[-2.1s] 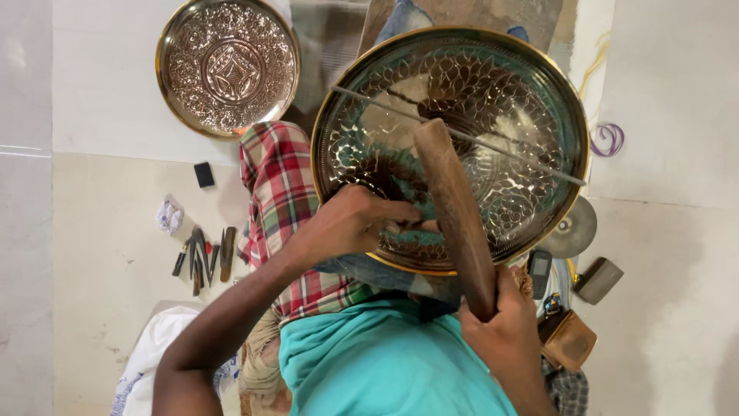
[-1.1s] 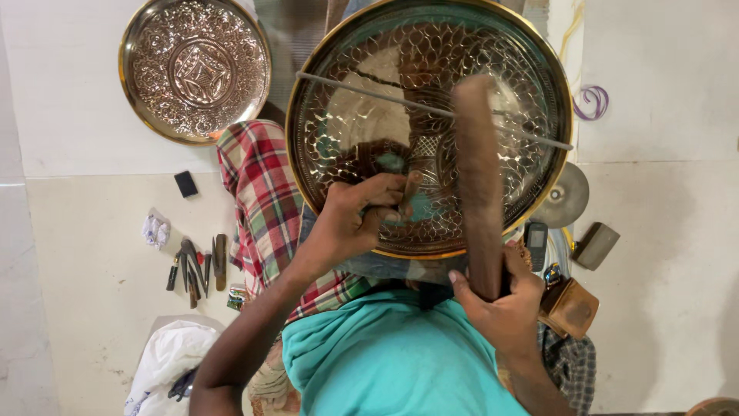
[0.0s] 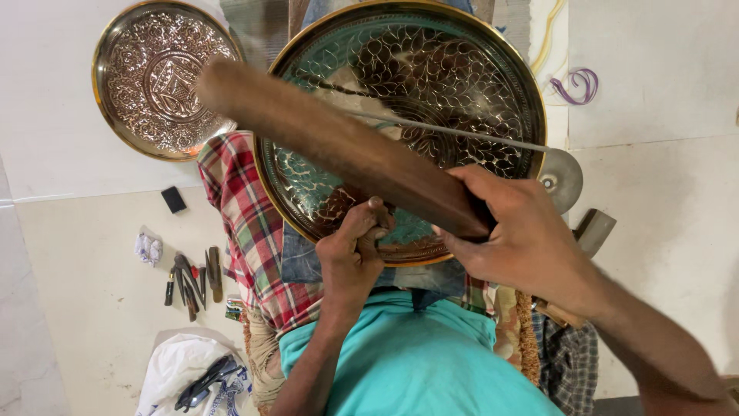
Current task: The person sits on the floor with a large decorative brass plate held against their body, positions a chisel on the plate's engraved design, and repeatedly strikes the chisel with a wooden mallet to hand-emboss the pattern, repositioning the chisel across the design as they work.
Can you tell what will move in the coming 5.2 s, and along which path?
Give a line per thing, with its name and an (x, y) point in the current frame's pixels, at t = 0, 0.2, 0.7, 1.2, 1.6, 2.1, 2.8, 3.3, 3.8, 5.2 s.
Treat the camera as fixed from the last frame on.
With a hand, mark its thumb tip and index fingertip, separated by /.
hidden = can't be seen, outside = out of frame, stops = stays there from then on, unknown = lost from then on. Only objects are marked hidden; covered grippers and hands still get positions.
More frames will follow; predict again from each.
wooden mallet stick: (346, 148) (368, 183) (347, 172) (345, 141) (349, 158) (363, 187) (359, 127) (368, 121) (373, 132) (395, 187)
left hand: (368, 227)/(377, 201) (369, 226)/(381, 209) (370, 233)/(381, 212) (371, 236)/(382, 204) (371, 242)/(380, 207) (367, 228)/(384, 209) (366, 238)/(380, 204) (369, 238)/(382, 201) (365, 234)/(382, 205) (364, 249)/(390, 206)
right hand: (453, 241)/(441, 196) (479, 232)/(472, 196) (457, 233)/(453, 180) (468, 236)/(466, 191) (463, 235)/(459, 183) (469, 237)/(459, 195) (465, 238)/(461, 193) (462, 234)/(462, 197) (461, 238)/(465, 203) (463, 260)/(470, 218)

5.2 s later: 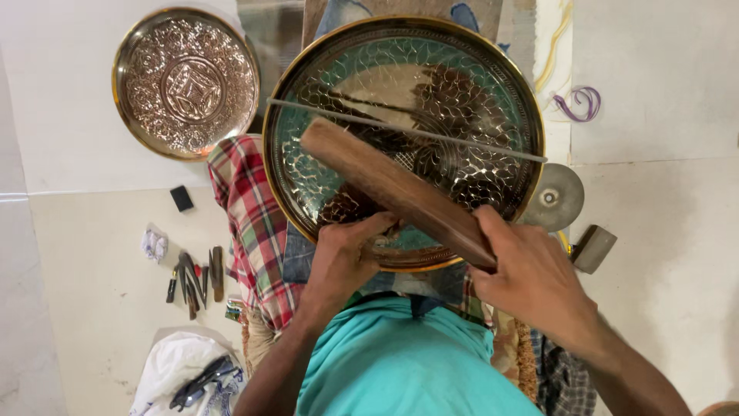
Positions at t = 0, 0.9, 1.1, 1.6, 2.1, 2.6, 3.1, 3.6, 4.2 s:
wooden mallet stick: (401, 193) (431, 195) (437, 201) (469, 200) (454, 214) (512, 226) (457, 230) (465, 228) (459, 211)
small metal chisel: (393, 229) (407, 225) (409, 226) (415, 228) (418, 233) (419, 237) (422, 240) (418, 232) (404, 215)
left hand: (367, 253)/(394, 212) (373, 251)/(404, 213) (371, 250)/(404, 214) (367, 250)/(410, 219) (373, 247)/(413, 220) (371, 249)/(415, 226) (376, 247)/(420, 229) (376, 240)/(413, 218) (362, 233)/(400, 208)
right hand: (465, 267)/(473, 226) (467, 276)/(482, 249) (467, 277)/(484, 252) (462, 281)/(481, 258) (461, 286)/(479, 259) (457, 292)/(479, 267) (454, 298)/(473, 277) (456, 305)/(475, 281) (453, 286)/(480, 265)

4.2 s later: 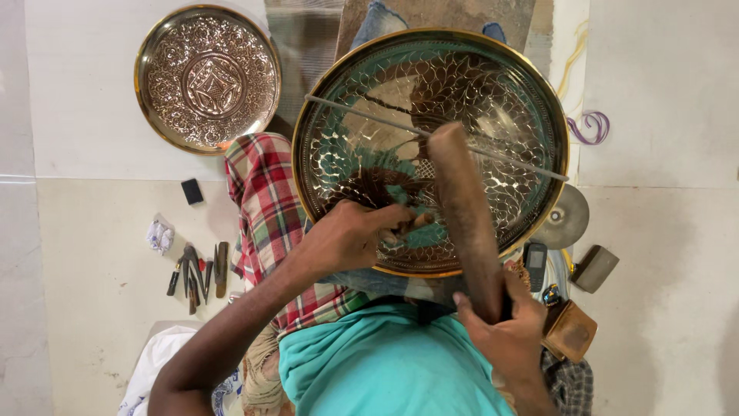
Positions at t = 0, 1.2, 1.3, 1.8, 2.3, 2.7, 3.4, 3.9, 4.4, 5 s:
wooden mallet stick: (469, 222) (506, 201) (445, 210) (475, 211) (485, 214) (443, 212) (443, 210) (438, 204) (497, 190) (438, 208)
right hand: (459, 296)/(486, 277) (469, 283)/(490, 259) (467, 285)/(487, 265) (464, 283)/(485, 265) (463, 295)/(485, 271) (473, 288)/(490, 267) (468, 291)/(487, 268) (475, 281)/(491, 260) (463, 278)/(485, 262) (465, 286)/(485, 264)

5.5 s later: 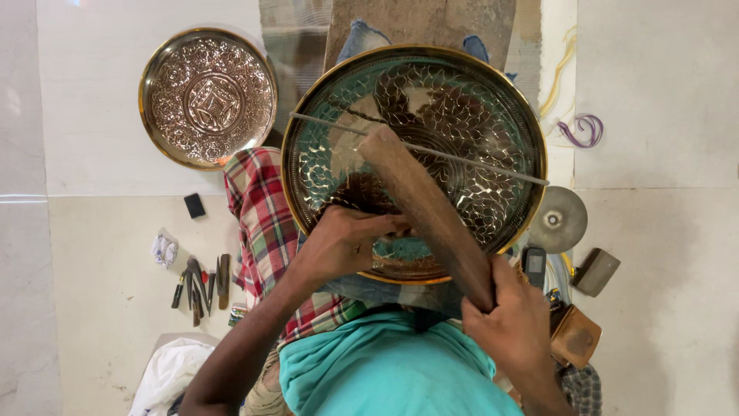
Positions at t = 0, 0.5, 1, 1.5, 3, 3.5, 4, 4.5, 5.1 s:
wooden mallet stick: (431, 215) (487, 205) (448, 217) (492, 188) (453, 179) (440, 198) (442, 209) (428, 207) (406, 176)
small metal chisel: (406, 232) (414, 231) (414, 233) (408, 225) (403, 231) (399, 230) (390, 217) (402, 228) (401, 230)
left hand: (370, 245)/(411, 217) (368, 243)/(409, 216) (366, 242)/(405, 219) (372, 239)/(400, 214) (367, 243)/(397, 218) (377, 245)/(398, 218) (376, 230)/(394, 211) (375, 235)/(407, 216) (374, 237)/(402, 227)
right hand: (465, 290)/(482, 267) (461, 279)/(483, 259) (463, 297)/(481, 272) (458, 280)/(479, 263) (469, 279)/(483, 249) (459, 283)/(476, 261) (462, 290)/(483, 265) (460, 285)/(474, 256) (465, 272)/(484, 238)

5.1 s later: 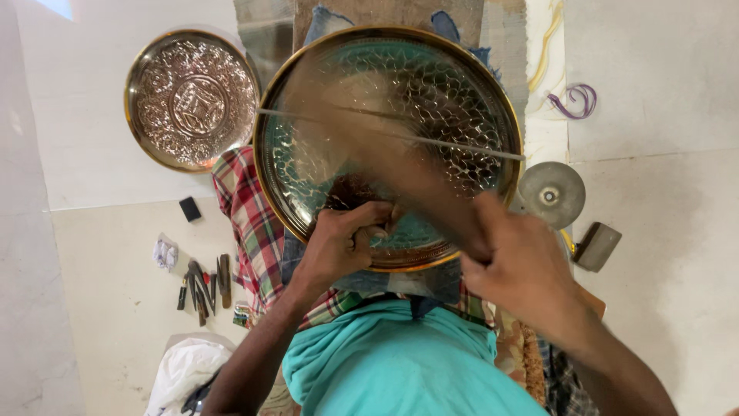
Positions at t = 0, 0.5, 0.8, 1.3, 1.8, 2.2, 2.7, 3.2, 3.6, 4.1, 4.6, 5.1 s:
wooden mallet stick: (390, 164) (392, 188) (395, 183) (404, 142) (391, 177) (397, 182) (446, 135) (395, 175) (407, 185) (435, 210) (434, 197) (422, 204)
small metal chisel: (391, 218) (388, 222) (389, 218) (391, 211) (388, 217) (389, 217) (396, 212) (392, 215) (392, 217) (401, 218) (407, 226) (403, 233)
left hand: (366, 228)/(392, 216) (365, 228)/(393, 210) (362, 222)/(391, 203) (360, 221)/(391, 205) (358, 224)/(391, 204) (363, 234)/(392, 201) (362, 228)/(392, 201) (362, 226)/(390, 203) (368, 234)/(391, 203) (387, 241)/(400, 218) (387, 239)/(404, 225) (387, 239)/(402, 230)
right hand: (456, 256)/(473, 221) (464, 260)/(471, 214) (469, 264)/(478, 226) (466, 245)/(479, 212) (463, 260)/(477, 224) (467, 263)/(475, 225) (467, 252)/(479, 217) (463, 258)/(473, 222) (469, 263)/(481, 226) (442, 280)/(460, 251) (471, 271)/(488, 237) (481, 273)/(490, 234)

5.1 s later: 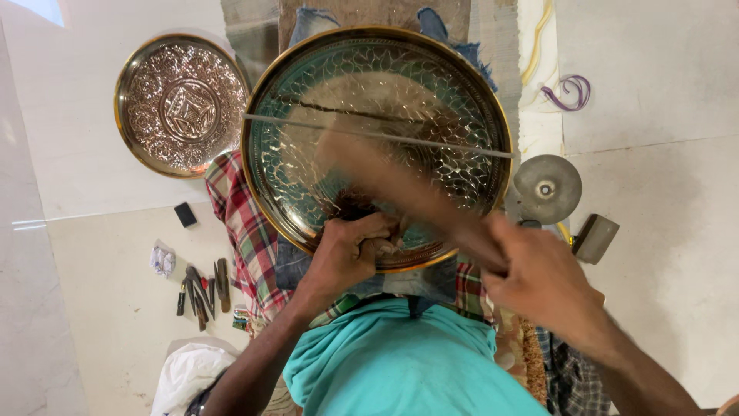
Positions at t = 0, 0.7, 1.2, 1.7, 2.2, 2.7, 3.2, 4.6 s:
wooden mallet stick: (416, 202) (415, 212) (461, 172) (425, 213) (446, 199) (442, 208) (452, 220) (464, 193)
small metal chisel: (397, 232) (397, 236) (409, 232) (400, 238) (411, 234) (411, 237) (403, 224) (415, 227)
left hand: (382, 239)/(396, 230) (378, 238)/(401, 228) (374, 239)/(404, 223) (374, 243)/(404, 225) (373, 245)/(404, 223) (378, 246)/(409, 227) (391, 241)/(408, 219) (387, 248)/(410, 218)
right hand: (477, 270)/(485, 230) (479, 276)/(489, 237) (476, 273)/(488, 246) (471, 275)/(481, 241) (466, 274)/(478, 242) (466, 284)/(482, 251) (453, 298)/(470, 269) (473, 281)/(489, 250)

